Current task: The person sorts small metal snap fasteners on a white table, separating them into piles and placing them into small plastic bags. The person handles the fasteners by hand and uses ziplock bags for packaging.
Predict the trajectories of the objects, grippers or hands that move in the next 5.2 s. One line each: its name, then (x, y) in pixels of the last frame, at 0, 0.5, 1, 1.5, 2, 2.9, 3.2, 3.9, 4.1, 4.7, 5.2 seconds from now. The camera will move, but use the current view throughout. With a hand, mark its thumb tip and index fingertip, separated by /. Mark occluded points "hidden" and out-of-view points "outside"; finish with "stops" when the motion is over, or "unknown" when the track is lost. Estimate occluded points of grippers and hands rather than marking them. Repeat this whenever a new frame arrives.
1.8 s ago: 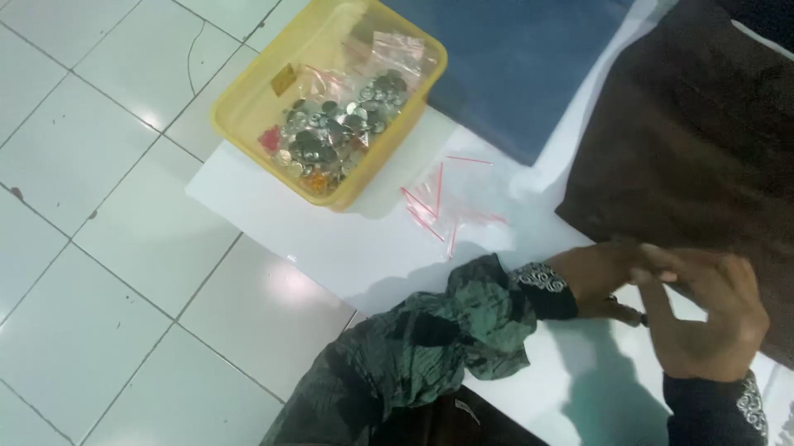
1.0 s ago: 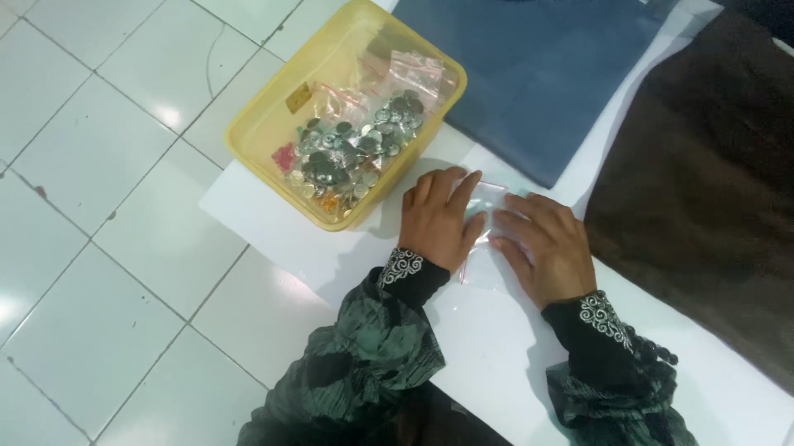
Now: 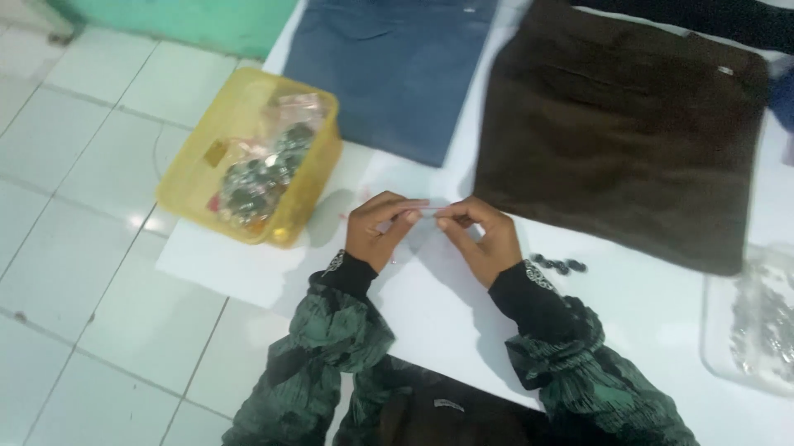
small clear ziplock bag: (428, 219) (588, 212) (569, 198) (559, 199) (549, 209) (540, 216) (537, 217) (537, 208) (536, 208) (543, 217) (540, 218)
left hand: (417, 211)/(425, 203) (569, 200)/(570, 196) (559, 202)/(550, 202) (548, 207)/(548, 208) (557, 213)/(563, 183) (540, 219)/(542, 203) (538, 226)/(541, 207) (564, 214)/(547, 207) (562, 215)/(546, 208) (557, 226)/(549, 218) (556, 229)/(545, 218)
right hand: (437, 221)/(437, 214) (547, 288)/(536, 264) (580, 230)/(592, 215) (546, 216)/(561, 207) (546, 219)/(545, 214) (534, 226)/(539, 214) (540, 224)/(535, 209) (542, 267)/(531, 258) (543, 260)/(533, 256) (567, 225)/(567, 212) (560, 297)/(544, 273)

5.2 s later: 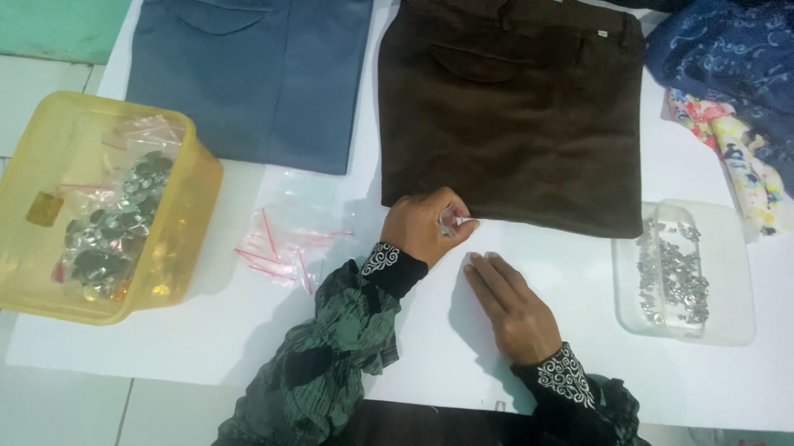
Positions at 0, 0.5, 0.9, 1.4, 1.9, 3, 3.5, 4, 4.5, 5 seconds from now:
small clear ziplock bag: (452, 222) (454, 222) (453, 222) (450, 217) (483, 206) (486, 225) (482, 228) (484, 219) (470, 242) (489, 217)
bunch of black buttons: hidden hidden hidden hidden (488, 215) (526, 221) (505, 229) (504, 215) (482, 241) (500, 215)
left hand: (472, 225)/(459, 217) (474, 226)/(462, 217) (469, 230)/(455, 218) (466, 235)/(462, 207) (481, 232)/(485, 203) (486, 208)/(483, 206) (473, 197)/(487, 203) (482, 200)/(484, 198) (487, 218)/(487, 209) (489, 212)/(486, 204)
right hand: (487, 293)/(468, 271) (504, 258)/(492, 256) (460, 219)/(452, 215) (445, 231)/(460, 223) (508, 202)/(517, 184) (494, 208)/(496, 213) (509, 199)/(500, 215) (500, 203)/(497, 216) (491, 223)/(485, 216) (492, 210)/(493, 211)

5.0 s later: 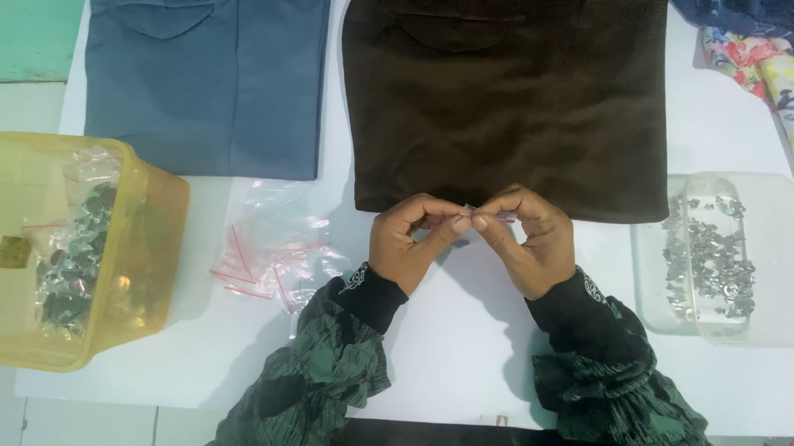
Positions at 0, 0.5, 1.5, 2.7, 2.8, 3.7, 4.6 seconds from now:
small clear ziplock bag: (471, 224) (461, 221) (465, 219) (467, 215) (466, 217) (468, 228) (481, 208)
bunch of black buttons: (462, 243) (450, 238) (451, 239) (466, 235) (462, 239) (460, 252) (483, 229)
left hand: (470, 219)/(467, 209) (456, 205)/(455, 200) (459, 205)/(458, 200) (467, 203)/(463, 193) (461, 202)/(461, 197) (459, 207)/(467, 199) (450, 260)/(458, 207)
right hand: (474, 216)/(476, 217) (471, 214)/(475, 214) (484, 206)/(492, 207) (477, 213)/(486, 208) (473, 211)/(479, 206) (497, 202)/(492, 203) (503, 187)/(504, 185)

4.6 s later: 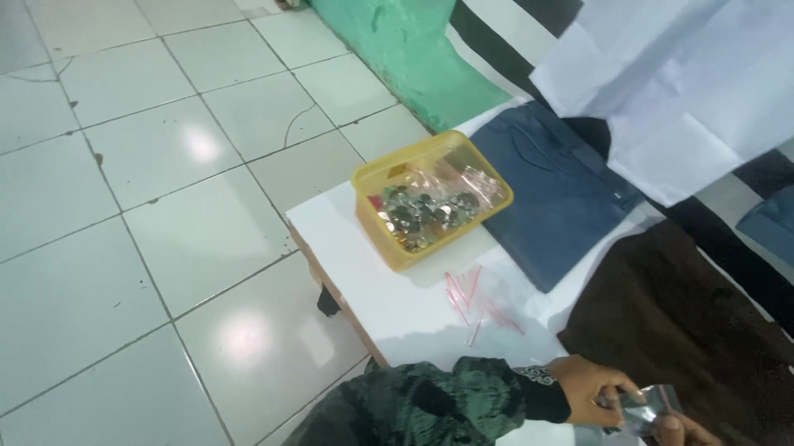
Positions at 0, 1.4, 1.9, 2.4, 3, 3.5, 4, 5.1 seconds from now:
left hand: (621, 419)/(640, 395) (424, 193)/(431, 185) (426, 186)/(437, 177) (517, 236)/(529, 209) outside outside outside outside
right hand: (667, 413)/(654, 412) (453, 176)/(451, 173) (467, 166)/(472, 163) (667, 443)/(668, 431) outside outside outside outside

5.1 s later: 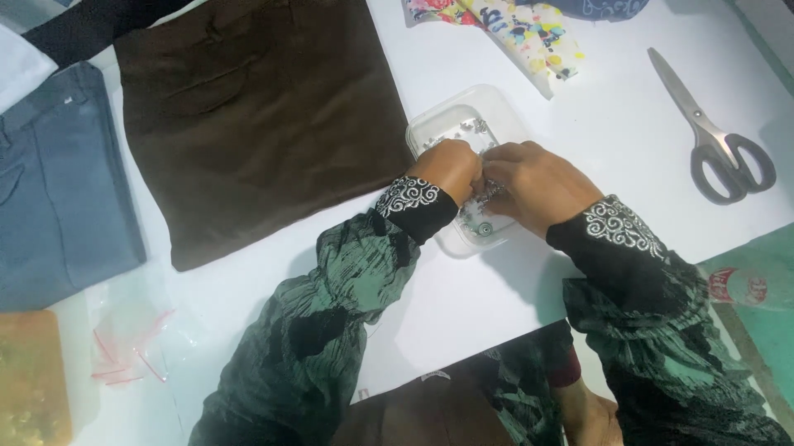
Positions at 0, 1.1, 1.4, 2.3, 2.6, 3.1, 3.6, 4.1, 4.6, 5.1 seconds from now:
handful of silver snap fasteners: (490, 190) (483, 191) (490, 189) (511, 181) (495, 190) (380, 239) (289, 277) (289, 277) (282, 274) (308, 272)
left hand: (481, 196)/(469, 182) (472, 197)/(468, 187) (470, 196)/(468, 185) (482, 186)/(489, 182) (416, 208)/(420, 201) (285, 277)/(283, 270) (287, 288)/(280, 263) (294, 299)/(275, 251) (300, 297)/(278, 248) (304, 282)/(289, 250)
right hand: (493, 201)/(484, 182) (491, 198)/(486, 188) (497, 194)/(488, 188) (506, 184)/(496, 175) (476, 197)/(463, 186) (318, 272)/(308, 274) (347, 250)/(339, 247) (354, 245)/(338, 236) (283, 281)/(272, 280) (304, 261)/(290, 257)

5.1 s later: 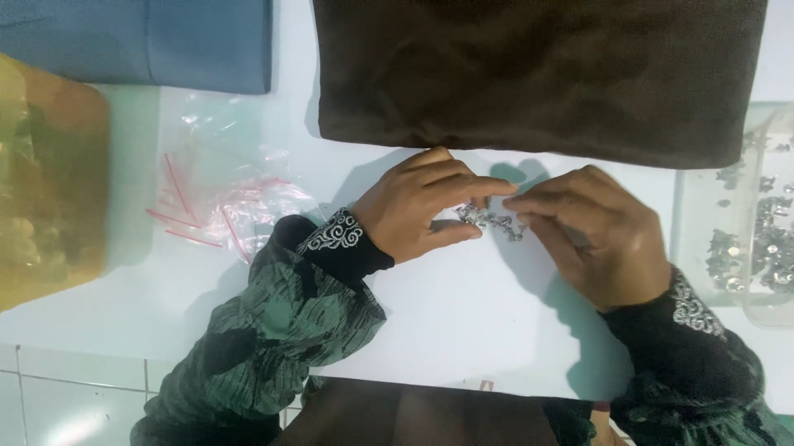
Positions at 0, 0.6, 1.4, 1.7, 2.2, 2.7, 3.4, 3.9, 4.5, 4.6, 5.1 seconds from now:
right hand: (522, 215)/(513, 203) (540, 207)/(531, 195) (515, 226)/(518, 213) (512, 226)/(515, 210) (541, 204)/(544, 199) (528, 209)/(530, 192) (537, 230)/(541, 217) (527, 223)/(532, 228) (528, 225)/(538, 218) (525, 227)/(535, 223) (535, 232)/(540, 217)

